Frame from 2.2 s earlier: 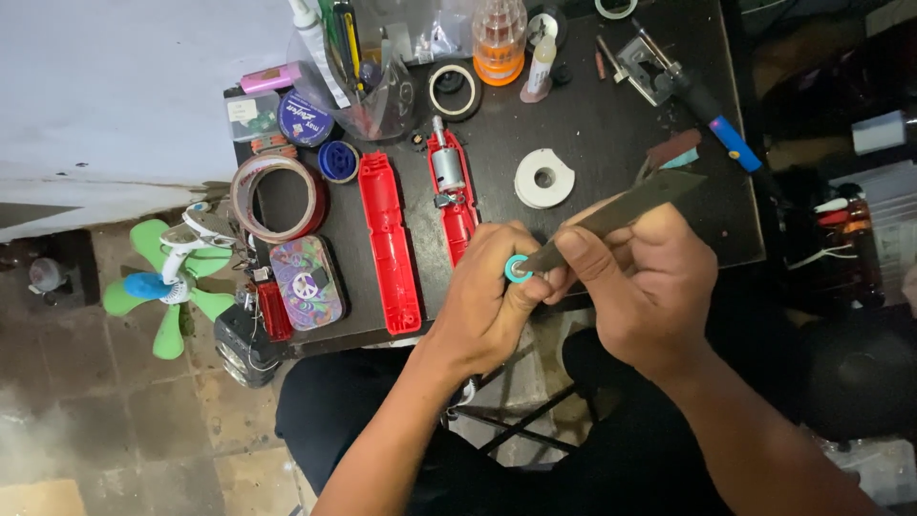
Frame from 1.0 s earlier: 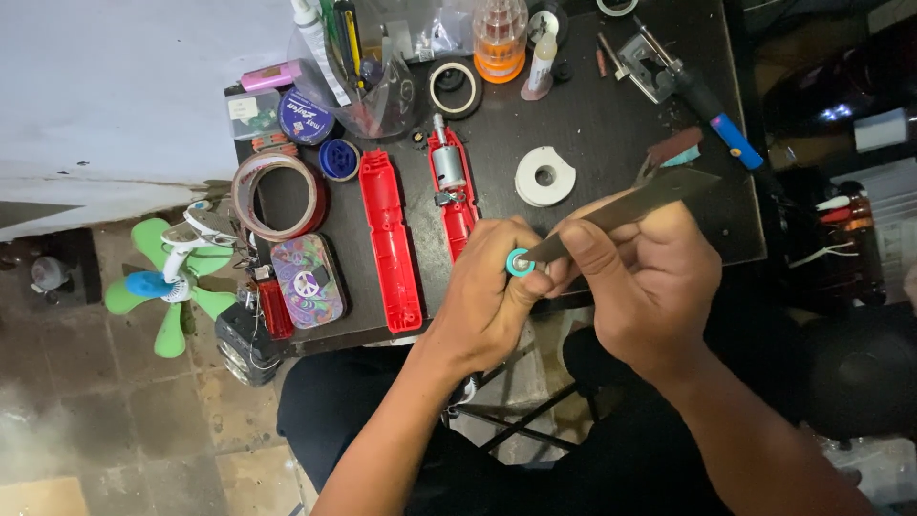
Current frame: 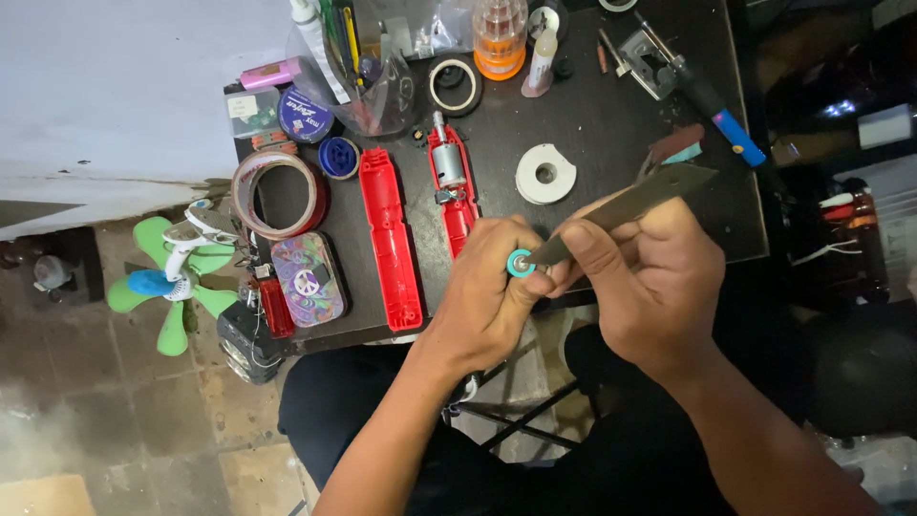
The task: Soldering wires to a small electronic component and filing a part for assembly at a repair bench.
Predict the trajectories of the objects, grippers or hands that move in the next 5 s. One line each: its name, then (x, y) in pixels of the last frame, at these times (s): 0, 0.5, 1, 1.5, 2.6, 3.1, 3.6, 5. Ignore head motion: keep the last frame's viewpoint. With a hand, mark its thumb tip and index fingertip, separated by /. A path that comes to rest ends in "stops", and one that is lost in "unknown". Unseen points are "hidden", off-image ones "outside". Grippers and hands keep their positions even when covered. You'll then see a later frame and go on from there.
flat metal cutter blade: (620, 209) (615, 213) (620, 212) (620, 213) (613, 212) (613, 213) (629, 216) (618, 228)
right hand: (571, 228)/(577, 227) (569, 229)/(573, 231) (572, 232)/(579, 229) (571, 233)/(576, 232) (567, 234)/(570, 230) (571, 226)/(568, 227) (577, 237)/(581, 235) (568, 248)/(582, 239)

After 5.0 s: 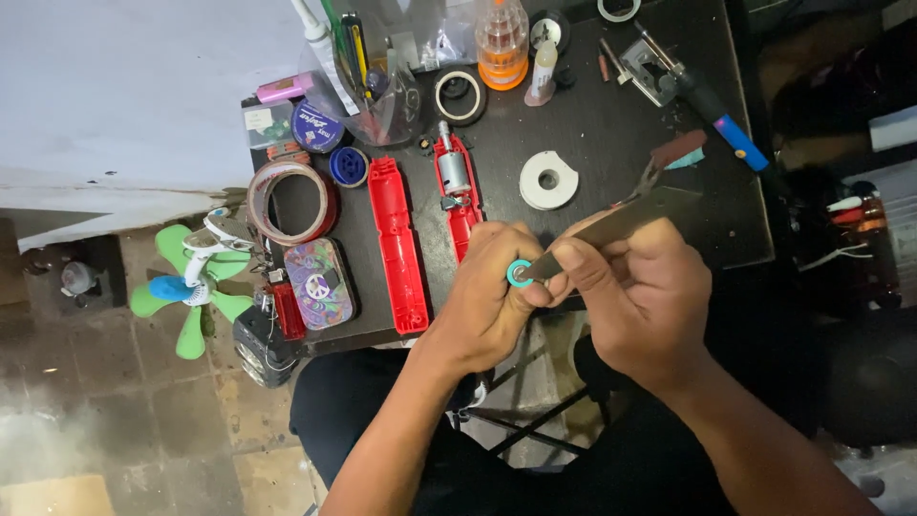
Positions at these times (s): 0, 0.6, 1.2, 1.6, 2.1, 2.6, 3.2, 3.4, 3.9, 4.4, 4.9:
teal cylindrical battery: (519, 272) (519, 270) (524, 270) (502, 262) (512, 272) (494, 279) (512, 288) (510, 280) (480, 224) (516, 163) (529, 167)
flat metal cutter blade: (612, 229) (616, 221) (610, 204) (638, 205) (639, 211) (662, 212) (673, 222) stops
white solder spool: (547, 181) (547, 181) (547, 181) (547, 181) (547, 181) (547, 181) (547, 181) (547, 181) (547, 181) (556, 176) (603, 140)
left hand: (534, 287)/(538, 281) (535, 283)/(539, 279) (542, 285)/(545, 273) (557, 281)/(540, 246) (550, 263)/(544, 267) (539, 276)/(531, 273) (559, 287)/(530, 285) (549, 278)/(529, 281) (503, 244)/(508, 219) (534, 177)/(542, 149) (554, 190)/(546, 158)
right hand: (565, 249)/(579, 240) (567, 241)/(576, 236) (584, 218)/(571, 235) (591, 221)/(594, 223) (591, 229)/(601, 230) (653, 237)/(677, 243) (600, 258)/(611, 233) (539, 319)/(527, 291) (579, 215)/(588, 172) (559, 203)/(561, 151) (585, 161)/(630, 114)

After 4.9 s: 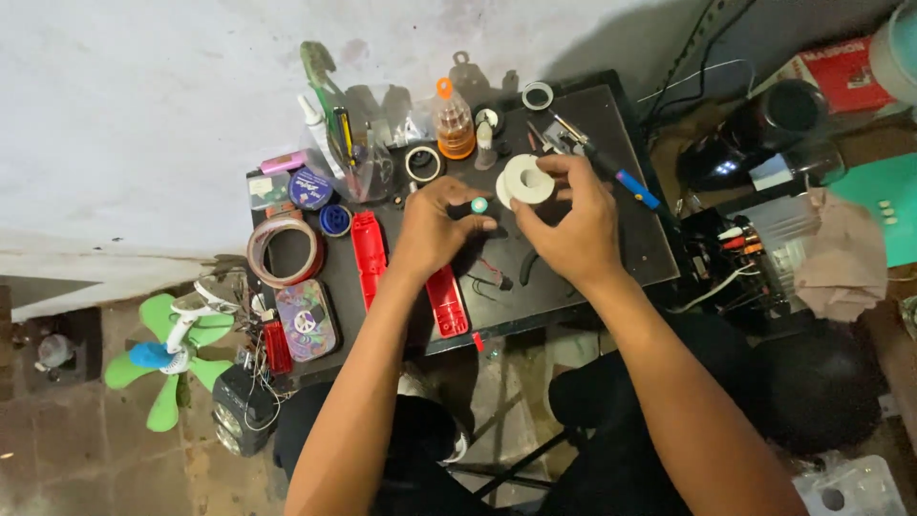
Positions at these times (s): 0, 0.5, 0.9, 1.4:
white solder spool: (526, 182) (484, 199) (476, 206) (472, 210)
left hand: (497, 223)/(489, 199) (481, 214)/(481, 215) (463, 222)/(469, 180) (463, 224)/(467, 184)
right hand: (515, 197)/(540, 163) (483, 214)/(487, 177) (475, 221)/(475, 187) (479, 226)/(479, 190)

